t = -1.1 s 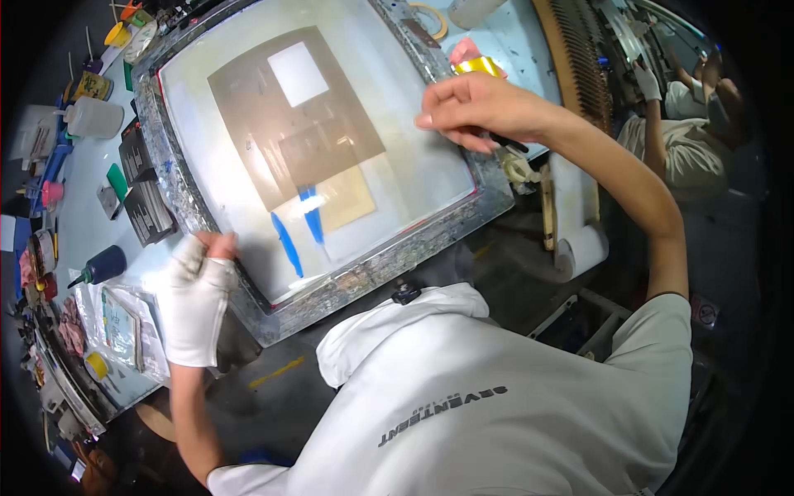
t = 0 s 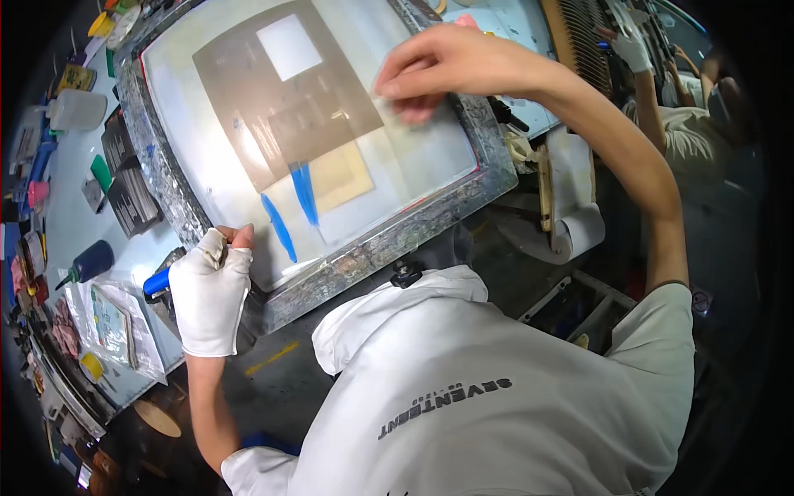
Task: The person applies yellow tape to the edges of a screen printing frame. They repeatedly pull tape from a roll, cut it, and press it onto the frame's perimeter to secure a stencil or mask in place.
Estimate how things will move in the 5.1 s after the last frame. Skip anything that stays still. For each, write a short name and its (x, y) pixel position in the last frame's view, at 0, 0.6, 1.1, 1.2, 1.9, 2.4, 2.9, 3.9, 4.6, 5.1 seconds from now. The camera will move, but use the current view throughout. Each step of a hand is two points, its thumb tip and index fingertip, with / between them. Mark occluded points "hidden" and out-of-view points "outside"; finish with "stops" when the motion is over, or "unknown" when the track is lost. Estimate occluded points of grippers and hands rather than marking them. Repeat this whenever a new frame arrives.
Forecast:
yellow tape roll: (477, 41) (477, 41) (477, 41) (479, 44) (485, 57) stops
transparent yellowish tape strip: (313, 161) (260, 204) (245, 191) (303, 141) hidden hidden hidden hidden hidden hidden
left hand: (245, 233)/(245, 248) (247, 226)/(253, 249) (212, 220)/(224, 218) (263, 179)/(256, 157) (279, 264)/(288, 183) (297, 256)/(291, 176) (306, 263)/(306, 186) (295, 277)/(293, 270) (294, 284)/(285, 270) (312, 258)/(297, 176)
right hand: (384, 103)/(385, 108) (289, 184)/(300, 188) (279, 176)/(296, 182) (353, 121)/(365, 132) (460, 35)/(462, 36) (457, 38)/(458, 31) (456, 38)/(456, 32) (455, 35)/(458, 34) stops

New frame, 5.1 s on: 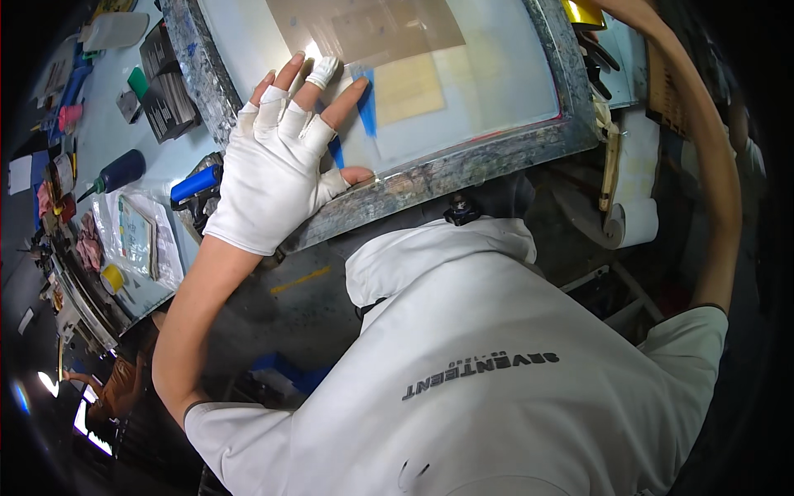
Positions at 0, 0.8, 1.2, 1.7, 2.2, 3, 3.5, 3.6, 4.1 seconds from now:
yellow tape roll: (584, 14) (617, 18) (643, 65) (605, 3) (582, 4) stops
transparent yellowish tape strip: hidden hidden hidden (424, 23) (416, 7) outside (420, 127) (418, 142) (415, 145)
left hand: (362, 172)/(360, 80) (367, 230)/(375, 172) (513, 106)/(484, 89) (289, 81)/(271, 96) (297, 77)/(280, 85) (293, 72)/(275, 81) (283, 174)/(272, 186) (302, 189)/(288, 201) (308, 190)/(295, 200)
right hand: outside outside (596, 37)/(558, 16) outside outside outside (531, 85)/(556, 90) (522, 101)/(550, 104) (510, 95)/(539, 100)

